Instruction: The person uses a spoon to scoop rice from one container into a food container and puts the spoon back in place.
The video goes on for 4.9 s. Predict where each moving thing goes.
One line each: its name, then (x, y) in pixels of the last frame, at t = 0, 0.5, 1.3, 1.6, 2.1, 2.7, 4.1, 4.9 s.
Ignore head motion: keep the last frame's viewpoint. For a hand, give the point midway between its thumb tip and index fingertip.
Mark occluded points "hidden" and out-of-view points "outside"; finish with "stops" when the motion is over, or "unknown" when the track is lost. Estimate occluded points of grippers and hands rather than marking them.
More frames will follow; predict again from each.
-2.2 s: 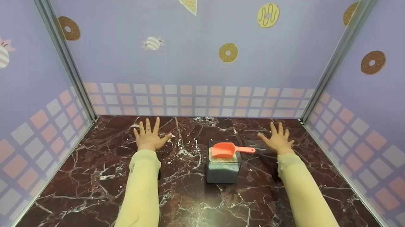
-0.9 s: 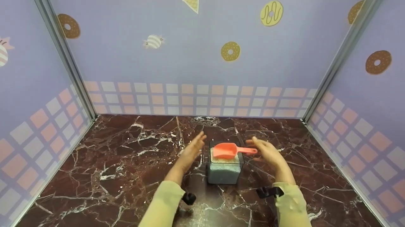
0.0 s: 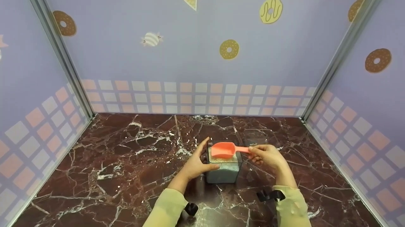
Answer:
orange-red plastic scoop: (230, 149) (229, 149) (237, 143) (240, 144) (237, 150) (232, 152) (228, 152) (229, 151)
right hand: (245, 148) (245, 143) (256, 132) (254, 131) (244, 137) (242, 141) (243, 143) (245, 143)

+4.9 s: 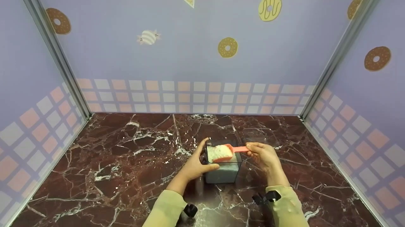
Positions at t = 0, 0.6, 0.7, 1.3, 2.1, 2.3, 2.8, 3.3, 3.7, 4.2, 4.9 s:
orange-red plastic scoop: (228, 151) (229, 150) (230, 149) (233, 148) (259, 133) (266, 132) (268, 135) (269, 137) (271, 134) (271, 130) (271, 129)
right hand: (244, 143) (245, 143) (245, 143) (249, 140) (274, 130) (280, 131) (283, 132) (280, 130) (282, 124) (280, 119) (285, 130)

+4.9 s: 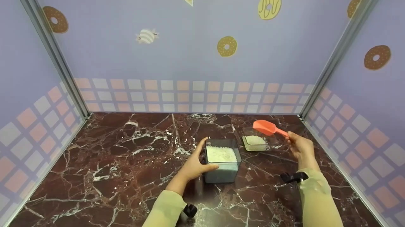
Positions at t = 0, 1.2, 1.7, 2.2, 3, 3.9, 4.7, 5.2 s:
orange-red plastic scoop: (270, 129) (235, 144) (232, 149) (230, 152) stops
right hand: (285, 130) (242, 130) (235, 136) (236, 142) (235, 143) (237, 142) (241, 143) (244, 143)

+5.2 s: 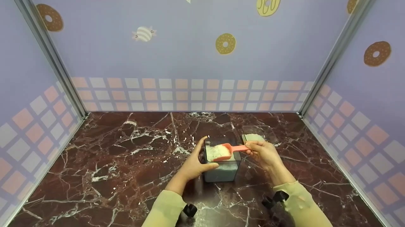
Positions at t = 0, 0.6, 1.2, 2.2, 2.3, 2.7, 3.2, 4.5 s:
orange-red plastic scoop: (227, 150) (229, 148) (232, 147) (265, 130) (266, 132) (272, 133) (274, 131) (260, 125)
right hand: (244, 141) (244, 142) (247, 142) (281, 128) (282, 129) (286, 127) (280, 122) (276, 125)

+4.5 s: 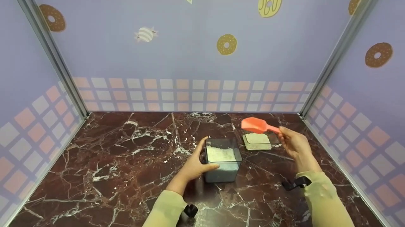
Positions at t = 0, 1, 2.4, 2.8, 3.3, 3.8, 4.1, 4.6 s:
orange-red plastic scoop: (261, 126) (233, 152) (226, 155) (225, 154) (225, 153) (226, 151) (228, 151) (230, 149)
right hand: (277, 126) (238, 138) (237, 145) (238, 145) (239, 145) (242, 144) (244, 144) (247, 143)

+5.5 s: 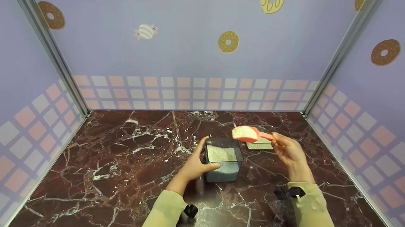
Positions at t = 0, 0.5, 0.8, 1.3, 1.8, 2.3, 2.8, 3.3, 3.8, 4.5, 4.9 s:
orange-red plastic scoop: (252, 134) (268, 131) (269, 135) (274, 135) (278, 134) (277, 133) (272, 126) (249, 132) (235, 148) (227, 155) (225, 153)
right hand: (270, 132) (286, 132) (285, 133) (289, 133) (284, 131) (286, 131) (287, 132) (270, 128) (244, 142) (235, 147) (238, 145)

